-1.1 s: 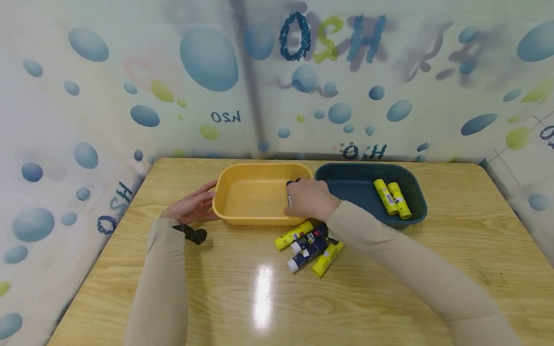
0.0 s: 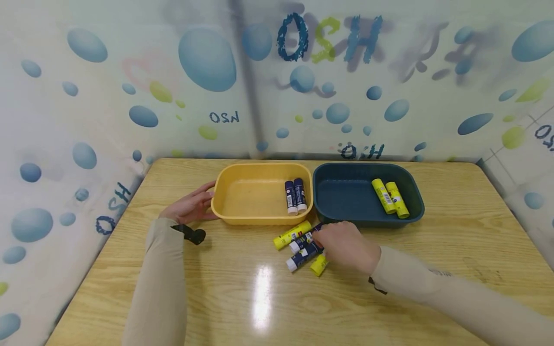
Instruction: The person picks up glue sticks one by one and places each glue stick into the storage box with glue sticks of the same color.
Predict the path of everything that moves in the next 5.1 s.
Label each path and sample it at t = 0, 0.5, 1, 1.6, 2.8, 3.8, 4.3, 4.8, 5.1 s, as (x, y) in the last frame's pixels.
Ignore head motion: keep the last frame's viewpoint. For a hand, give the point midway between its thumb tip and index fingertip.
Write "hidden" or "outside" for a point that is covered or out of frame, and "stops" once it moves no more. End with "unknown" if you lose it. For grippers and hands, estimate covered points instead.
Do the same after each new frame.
yellow glue stick: (321, 263) (325, 263) (330, 268) (331, 270) (358, 228) (368, 204) (371, 204) stops
right hand: (318, 253) (320, 256) (323, 261) (325, 266) (357, 228) (364, 200) unknown

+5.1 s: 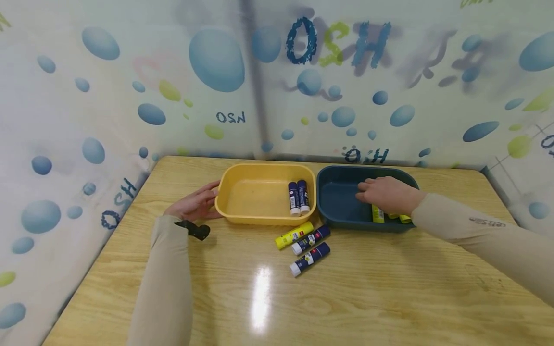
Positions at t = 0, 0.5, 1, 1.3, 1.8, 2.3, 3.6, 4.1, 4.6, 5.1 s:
dark blue glue stick: (311, 259) (311, 259) (311, 259) (311, 259) (311, 259) (306, 263) (309, 266) (308, 254) (307, 238) (305, 226)
right hand: (365, 202) (360, 203) (348, 218) (333, 236) (311, 259) (305, 259) (304, 260) (306, 249) (305, 231) (299, 218)

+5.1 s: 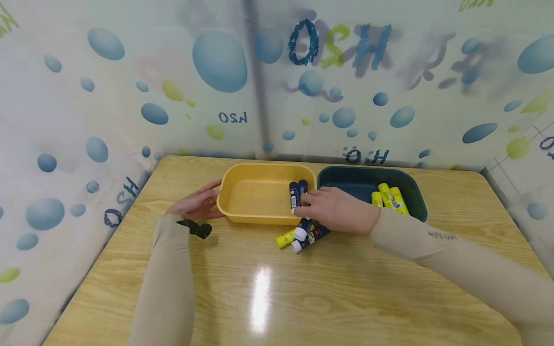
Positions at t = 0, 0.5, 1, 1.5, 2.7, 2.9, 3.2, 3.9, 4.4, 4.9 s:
dark blue glue stick: (306, 225) (303, 210) (297, 200) (291, 206) hidden hidden hidden (286, 200) stops
right hand: (300, 217) (298, 203) (291, 192) (285, 206) (274, 211) (272, 210) (271, 209) (283, 216) (294, 234) (302, 240)

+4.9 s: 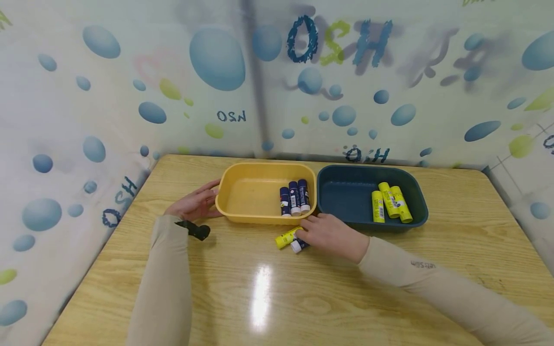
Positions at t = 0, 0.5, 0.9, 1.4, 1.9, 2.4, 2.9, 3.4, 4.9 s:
dark blue glue stick: (302, 243) (304, 244) (308, 249) (309, 253) (307, 250) (301, 244) (294, 239) (288, 230) (275, 197)
right hand: (301, 240) (302, 241) (303, 243) (304, 247) (303, 245) (298, 241) (291, 237) (288, 229) (271, 193)

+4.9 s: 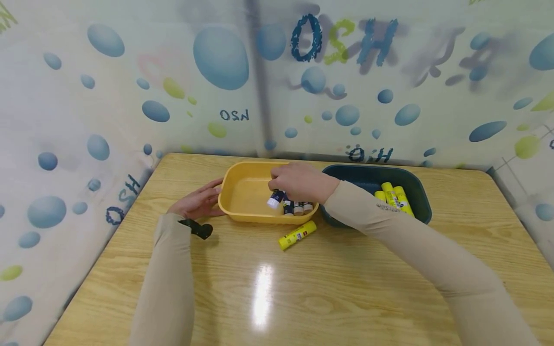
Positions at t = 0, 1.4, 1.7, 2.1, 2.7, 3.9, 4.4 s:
yellow glue stick: (298, 235) (298, 235) (298, 235) (298, 235) (298, 235) (298, 235) (289, 243)
right hand: (274, 192) (271, 202) (270, 203) (261, 200) (264, 206) (280, 238) (280, 240)

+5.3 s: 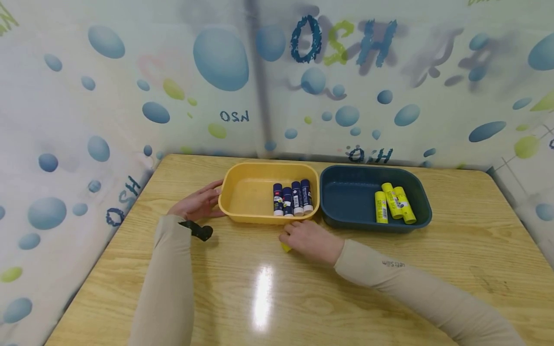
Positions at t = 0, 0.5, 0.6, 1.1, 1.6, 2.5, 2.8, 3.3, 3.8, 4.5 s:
yellow glue stick: (293, 241) (293, 246) (293, 248) (299, 253) (320, 249) (346, 224) (356, 215) (368, 202) stops
right hand: (282, 241) (283, 249) (283, 251) (286, 260) (309, 258) (336, 236) (348, 227) (359, 213) (359, 218) (366, 217)

